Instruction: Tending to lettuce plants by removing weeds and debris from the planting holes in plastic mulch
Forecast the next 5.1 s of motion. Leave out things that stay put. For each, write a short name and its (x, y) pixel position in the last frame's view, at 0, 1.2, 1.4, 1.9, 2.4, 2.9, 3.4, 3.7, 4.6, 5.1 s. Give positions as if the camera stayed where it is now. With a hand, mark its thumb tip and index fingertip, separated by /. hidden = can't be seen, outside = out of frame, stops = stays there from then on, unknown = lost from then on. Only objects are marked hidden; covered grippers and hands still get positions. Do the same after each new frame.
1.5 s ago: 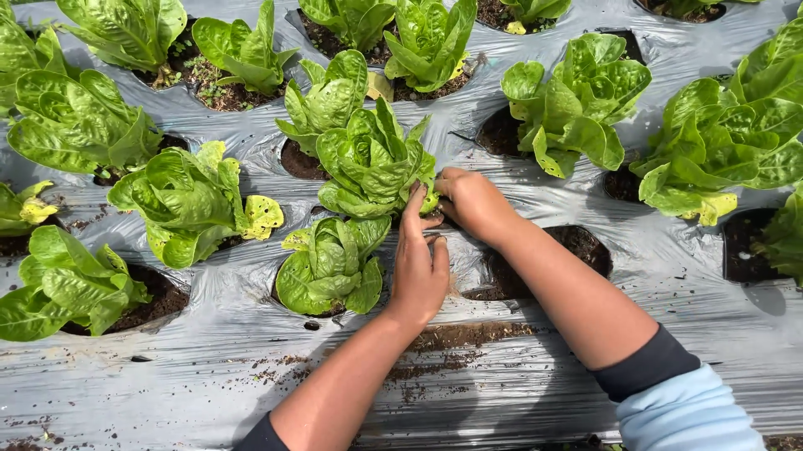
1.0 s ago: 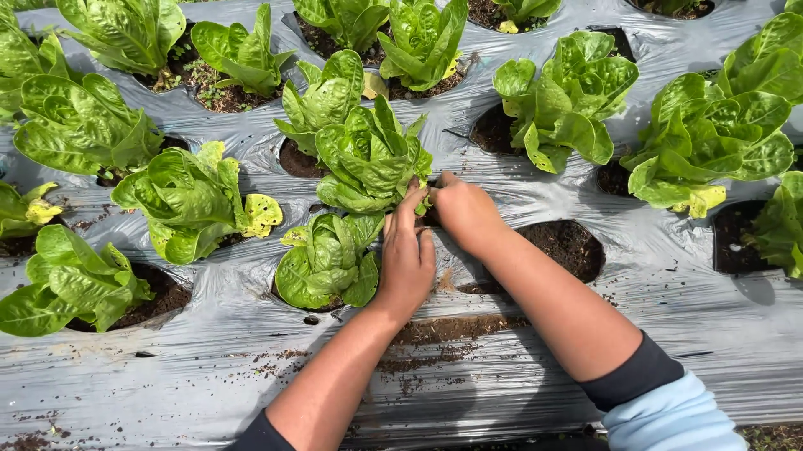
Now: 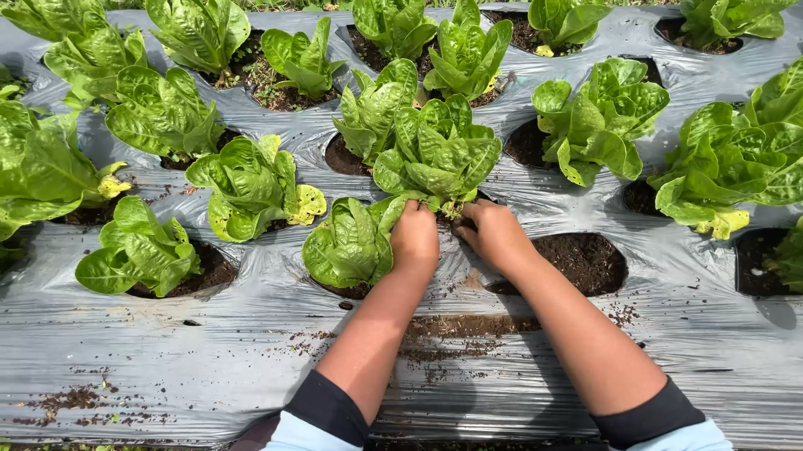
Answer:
left hand: (434, 218)/(426, 215) (419, 450)/(439, 430) (397, 400)/(395, 396) (402, 398)/(398, 396) (396, 390)/(421, 376) (421, 385)/(421, 359) (398, 380)/(420, 361) (375, 399)/(376, 394) (271, 332)/(271, 334) (281, 332)/(285, 330)
right hand: (464, 228)/(466, 218) outside (492, 363)/(486, 356) (561, 287)/(567, 275) (563, 278)/(557, 268) (568, 252)/(560, 255) (552, 275)/(559, 265) (568, 283)/(573, 267) (566, 288)/(585, 288) (559, 284)/(578, 285)

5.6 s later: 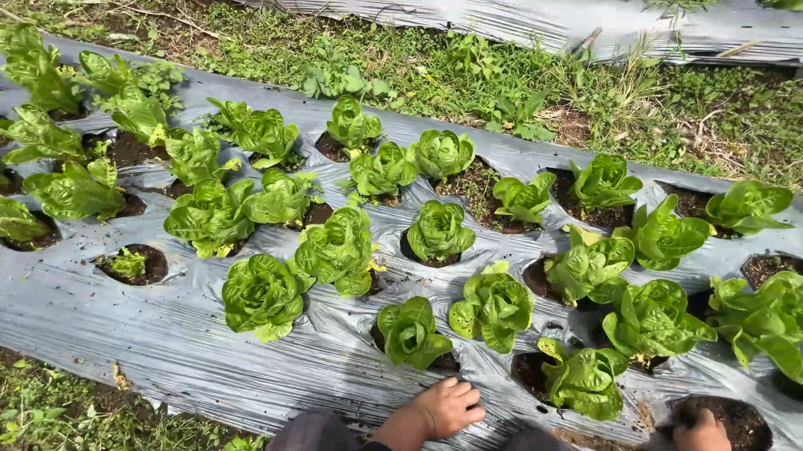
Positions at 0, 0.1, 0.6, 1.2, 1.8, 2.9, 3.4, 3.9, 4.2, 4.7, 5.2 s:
bunch of tiny weeds: (477, 188) (477, 188) (477, 188) (477, 188) (477, 188) hidden hidden (488, 204) (484, 223) (456, 293) hidden
pale green weed sprig: (351, 194) (351, 194) (351, 194) (351, 194) (351, 194) (345, 179) (352, 180) (385, 236) (410, 225) (410, 260) hidden
left hand: (471, 413)/(476, 409) (475, 411)/(481, 405) (389, 295)/(387, 299) (405, 233)/(404, 219) (384, 203)/(374, 200) (370, 196)/(369, 202) (387, 192)/(386, 195) (402, 254)/(396, 252) (409, 239)/(411, 237) (420, 273)/(412, 270) unknown
right hand: (678, 418)/(693, 406) (677, 415)/(688, 408) (517, 239)/(510, 231) (492, 212)/(490, 205) (500, 218)/(499, 214) (524, 222)/(538, 214) (513, 225)/(524, 224) (489, 210)/(487, 203) (483, 231)/(480, 222) (446, 305)/(446, 297) outside/(411, 450)

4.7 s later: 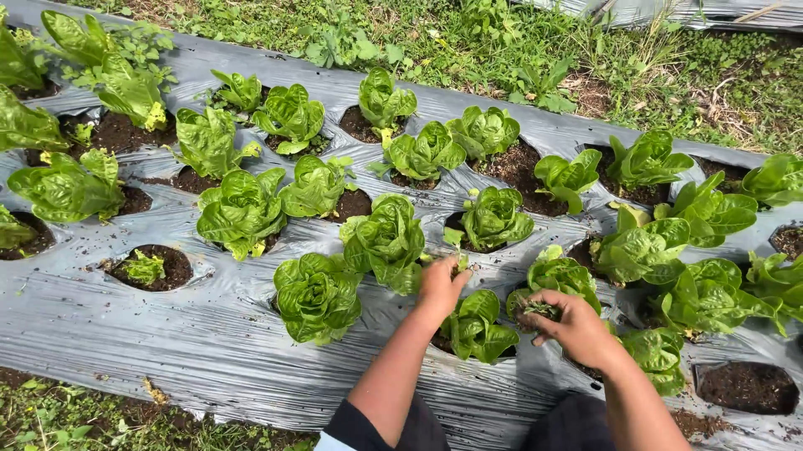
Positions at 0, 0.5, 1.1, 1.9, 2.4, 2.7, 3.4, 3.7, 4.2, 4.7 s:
right hand: (524, 319)/(520, 309) outside outside outside/(466, 430) (457, 444)/(459, 447) (452, 424)/(440, 412) (424, 403)/(427, 378) (425, 391)/(425, 380) (329, 213)/(325, 201) (327, 213)/(317, 193)

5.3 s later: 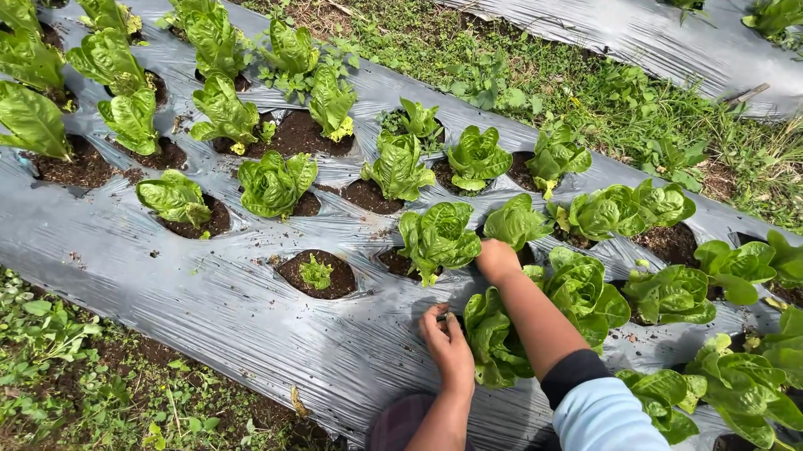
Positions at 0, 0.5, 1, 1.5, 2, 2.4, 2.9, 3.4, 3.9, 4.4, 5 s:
broad-leaved weed with soil on its roots: hidden hidden hidden hidden hidden hidden (557, 264) (606, 392) (572, 410) (569, 370) hidden
left hand: (449, 318)/(445, 310) (447, 317)/(445, 309) (447, 317)/(448, 309) (453, 317)/(452, 309) (449, 307)/(449, 298) (480, 277)/(481, 269) (482, 267)/(476, 259) (483, 258)/(473, 259) (484, 246)/(481, 248) (468, 281)/(465, 280) (519, 435)/(520, 435)
right hand: (482, 258)/(482, 263) (539, 266)/(535, 268) (508, 241)/(499, 239) (505, 238)/(501, 244) (505, 269)/(514, 267) (514, 265)/(517, 260) (558, 280)/(552, 260) (589, 394)/(580, 379) (573, 435)/(562, 414) (565, 388)/(580, 380) (562, 398)/(563, 386)

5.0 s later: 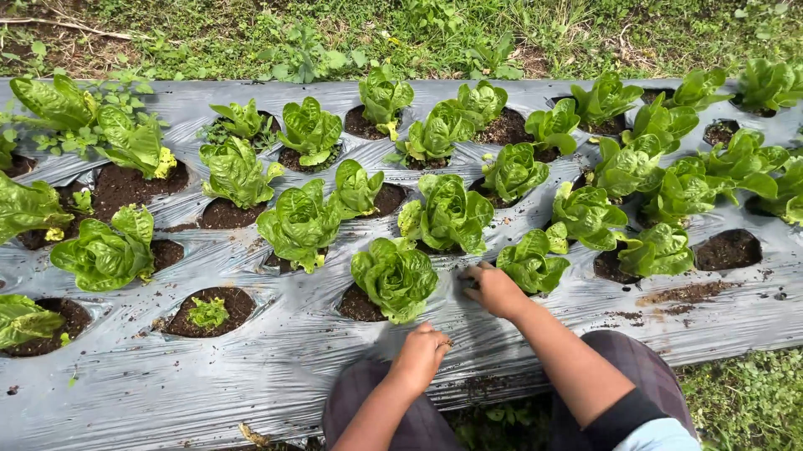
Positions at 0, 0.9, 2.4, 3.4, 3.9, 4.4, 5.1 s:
left hand: (446, 345)/(447, 344) (498, 291)/(485, 288) (484, 297)/(471, 291) (535, 277)/(530, 269) (499, 294)/(496, 291) (539, 328)/(536, 325) (578, 350)/(575, 343)
right hand: (466, 298)/(464, 288) (620, 286)/(611, 283) (551, 246)/(549, 243) (589, 335)/(581, 316) (588, 334)/(578, 316) (600, 326)/(594, 317) (702, 301)/(693, 304)

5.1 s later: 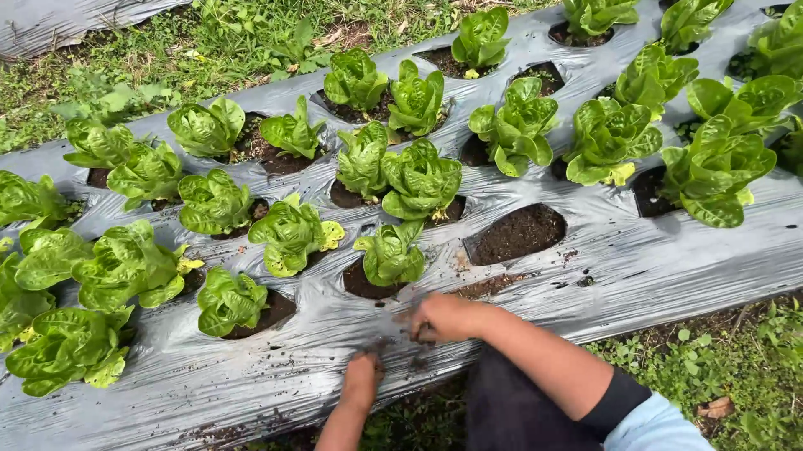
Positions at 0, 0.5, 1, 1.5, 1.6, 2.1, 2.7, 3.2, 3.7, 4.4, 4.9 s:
left hand: (381, 376)/(379, 368) (385, 362)/(385, 358) (391, 355)/(392, 355) (394, 356)/(397, 360) (396, 353)/(400, 359) (487, 275)/(494, 270) (503, 256)/(502, 258) (496, 266)/(495, 263) (492, 259)/(492, 251) (493, 246)/(494, 241) (490, 248)/(488, 242)
right hand: (427, 328)/(417, 332) (490, 226)/(486, 223) (438, 233)/(434, 235) (495, 264)/(494, 260) (506, 266)/(504, 263) (526, 223)/(529, 217) (535, 237)/(526, 232) (537, 235)/(533, 240) (564, 170)/(563, 171) (646, 189)/(639, 191) (653, 182)/(636, 179)

